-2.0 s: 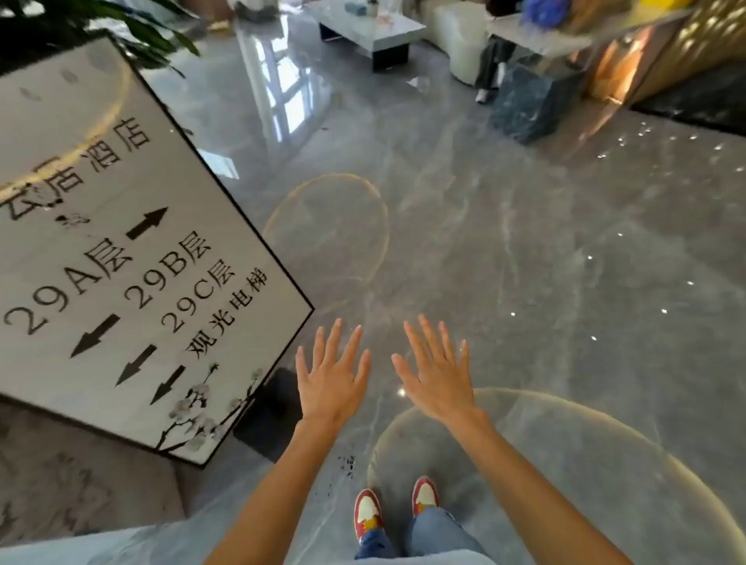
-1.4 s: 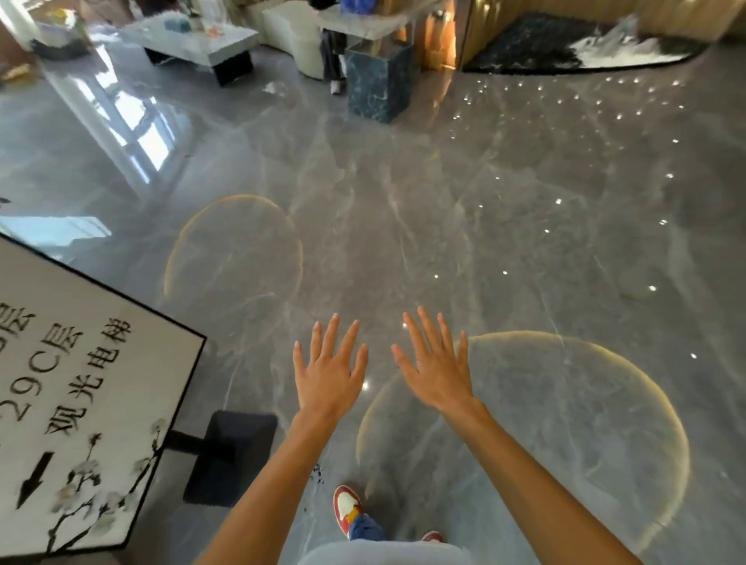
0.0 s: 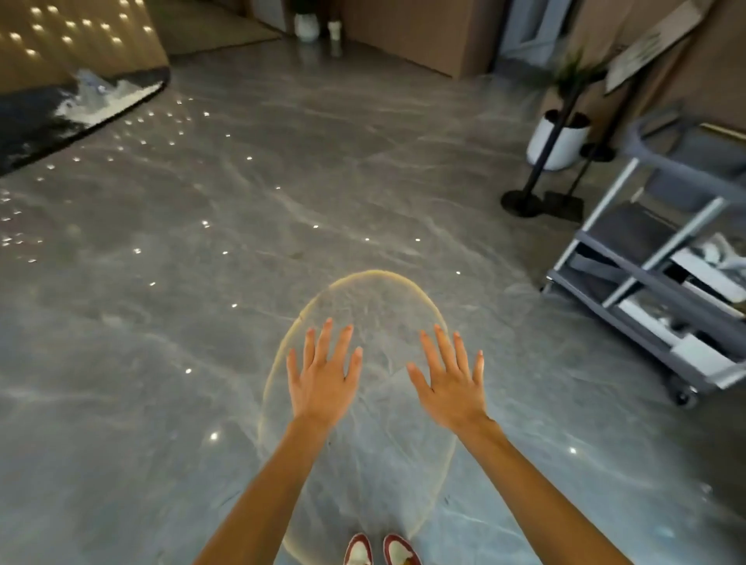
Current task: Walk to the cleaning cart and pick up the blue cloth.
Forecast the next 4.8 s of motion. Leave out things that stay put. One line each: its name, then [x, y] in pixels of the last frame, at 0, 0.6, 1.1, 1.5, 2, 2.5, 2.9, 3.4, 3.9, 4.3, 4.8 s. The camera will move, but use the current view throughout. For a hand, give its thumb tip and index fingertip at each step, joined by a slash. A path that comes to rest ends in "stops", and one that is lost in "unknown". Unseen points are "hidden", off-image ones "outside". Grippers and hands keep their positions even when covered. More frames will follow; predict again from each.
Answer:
left hand: [355, 352]/[346, 326] [446, 347]/[444, 318] [581, 361]/[576, 330] [694, 381]/[679, 346] outside/[745, 323] outside outside outside outside outside outside
right hand: [413, 366]/[428, 330] [502, 383]/[529, 356] [636, 412]/[668, 388] outside outside outside outside outside outside outside outside

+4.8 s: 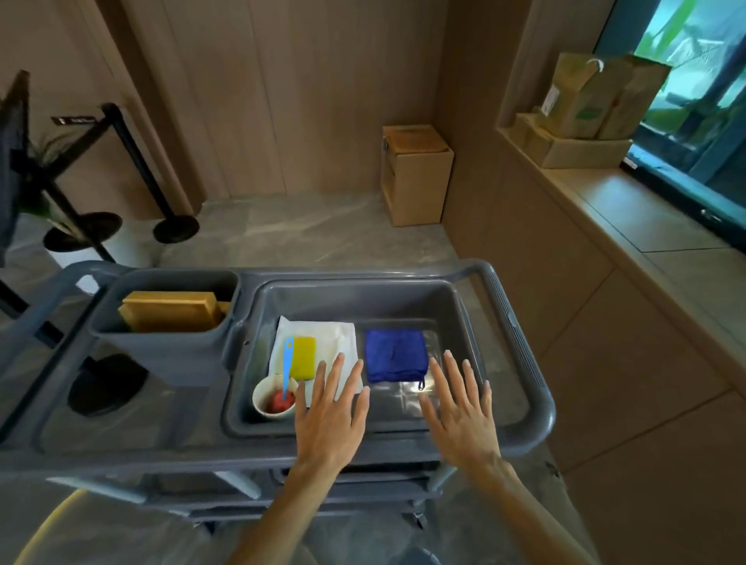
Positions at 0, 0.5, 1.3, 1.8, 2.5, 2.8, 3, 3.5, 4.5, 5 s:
blue cloth: [395, 354] [395, 354] [395, 354] [395, 354] [394, 350] [393, 347] [393, 345] [392, 345] [393, 249] [388, 196]
left hand: [364, 387]/[359, 365] [380, 335]/[372, 317] [375, 345]/[371, 341] [378, 353]/[376, 344] [373, 355]/[367, 348] [370, 353]/[366, 348] [369, 349]/[368, 347] [369, 345]/[366, 343] [357, 250]/[362, 239] [347, 195]/[352, 185]
right hand: [425, 395]/[437, 358] [431, 338]/[438, 314] [409, 349]/[415, 329] [404, 356]/[402, 346] [416, 345]/[421, 346] [415, 342]/[422, 339] [416, 343]/[417, 335] [417, 348]/[414, 339] [425, 246]/[421, 238] [424, 187]/[420, 178]

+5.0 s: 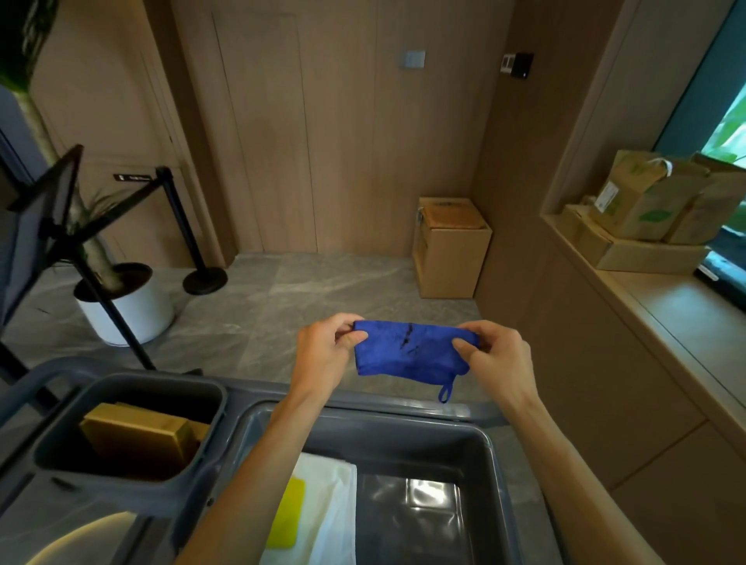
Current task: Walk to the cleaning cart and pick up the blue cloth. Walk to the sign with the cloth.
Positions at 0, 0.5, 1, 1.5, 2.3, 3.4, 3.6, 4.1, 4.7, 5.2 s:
blue cloth: [409, 351] [372, 354] [276, 412] outside hidden hidden hidden hidden hidden hidden
left hand: [357, 335]/[365, 324] [315, 346]/[317, 333] [206, 426]/[212, 412] outside unknown
right hand: [458, 341]/[454, 331] [419, 338]/[413, 329] [326, 378]/[316, 372] [96, 492]/[50, 503] unknown

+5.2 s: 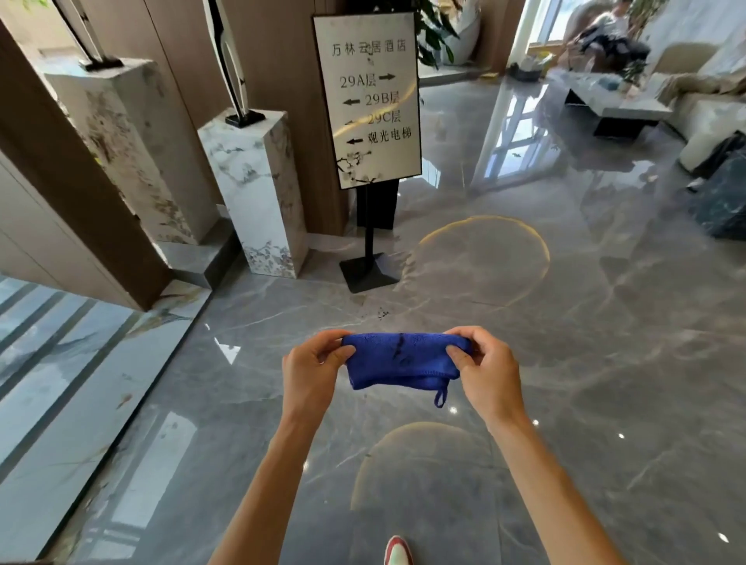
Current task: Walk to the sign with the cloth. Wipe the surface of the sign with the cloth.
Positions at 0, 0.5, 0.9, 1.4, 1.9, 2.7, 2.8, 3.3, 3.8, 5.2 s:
blue cloth: [402, 359] [408, 291] [388, 227] [385, 195] [408, 153] [401, 126] [395, 121] [377, 110] [370, 108] [403, 69]
left hand: [347, 350]/[355, 335] [363, 287]/[371, 272] [349, 224]/[354, 212] [353, 194]/[356, 183] [382, 153]/[384, 143] [379, 123]/[382, 115] [372, 120]/[373, 114] [359, 109]/[361, 105] [356, 107]/[356, 102] [364, 80]/[365, 73]
right hand: [452, 351]/[444, 340] [447, 285]/[442, 274] [422, 225]/[416, 214] [415, 193]/[409, 183] [431, 151]/[427, 140] [420, 123]/[417, 117] [413, 119]/[410, 113] [393, 109]/[390, 101] [380, 100]/[372, 108] [407, 61]/[397, 75]

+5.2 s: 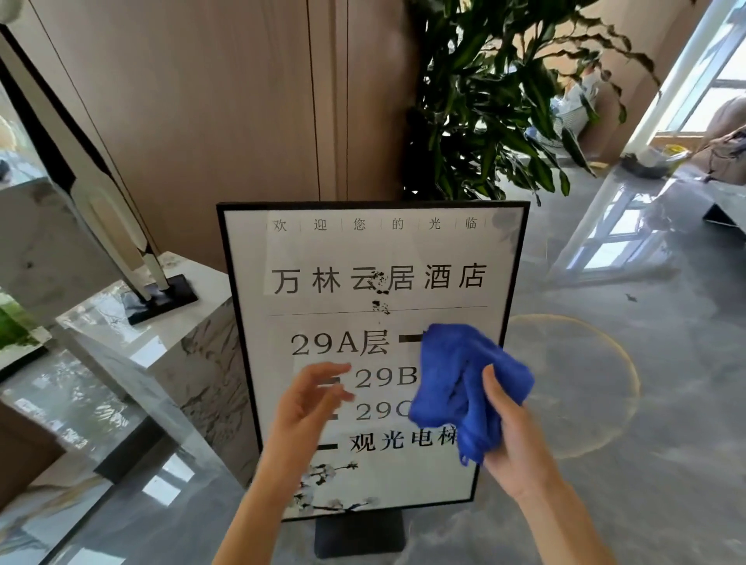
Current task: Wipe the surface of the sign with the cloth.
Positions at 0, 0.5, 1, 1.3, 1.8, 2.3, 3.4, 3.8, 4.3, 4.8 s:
blue cloth: [466, 384] [511, 294] [457, 283] [461, 277] [458, 274] [404, 276] [490, 250] [354, 289] [301, 384] [439, 292]
left hand: [340, 390]/[347, 372] [228, 315]/[225, 297] [243, 311]/[259, 320] [245, 316]/[263, 316] [238, 312]/[257, 317] [241, 316]/[264, 327] [243, 310]/[270, 329] [242, 317]/[271, 326] [247, 317]/[271, 320] [245, 310]/[273, 316]
right hand: [483, 368]/[443, 390] [493, 285]/[485, 305] [459, 272]/[455, 272] [465, 257]/[504, 241] [450, 279]/[471, 248] [395, 283]/[417, 255] [484, 252]/[503, 219] [350, 300]/[360, 270] [321, 401]/[292, 374] [439, 308]/[442, 270]

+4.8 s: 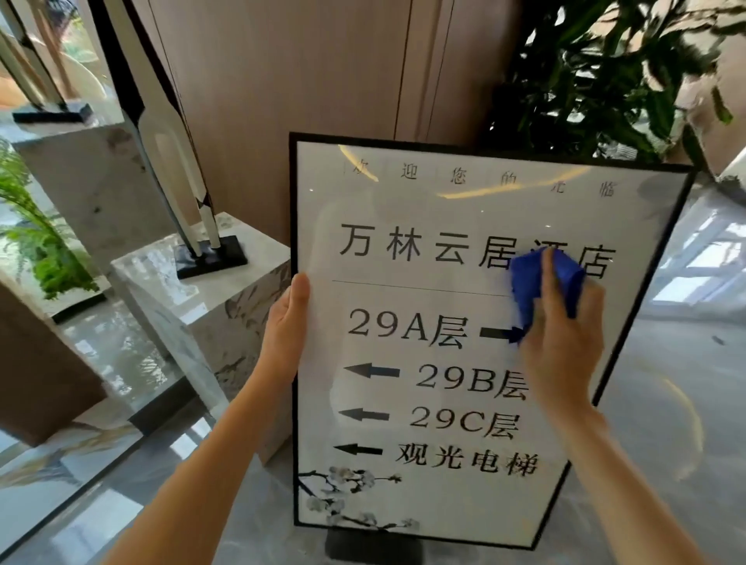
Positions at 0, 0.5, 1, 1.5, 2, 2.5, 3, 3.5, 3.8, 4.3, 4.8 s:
blue cloth: [545, 283] [616, 311] [360, 366] [358, 405] [592, 385] [435, 426] [322, 440] [505, 450] [551, 472] [376, 488] [376, 486]
left hand: [303, 270]/[331, 284] [300, 309]/[317, 333] [299, 312]/[322, 326] [300, 311]/[325, 317] [296, 312]/[325, 326] [303, 323]/[317, 329] [307, 396]/[322, 413] [309, 395]/[319, 400] [309, 398]/[317, 396] [308, 402]/[312, 400] [309, 397]/[335, 392]
right hand: [540, 304]/[558, 254] [612, 319]/[643, 284] [355, 376]/[367, 348] [368, 422]/[363, 386] [593, 396]/[605, 379] [428, 433]/[453, 414] [316, 448]/[322, 421] [469, 438]/[487, 441] [549, 479]/[567, 460] [355, 486]/[365, 469] [379, 493]/[377, 473]

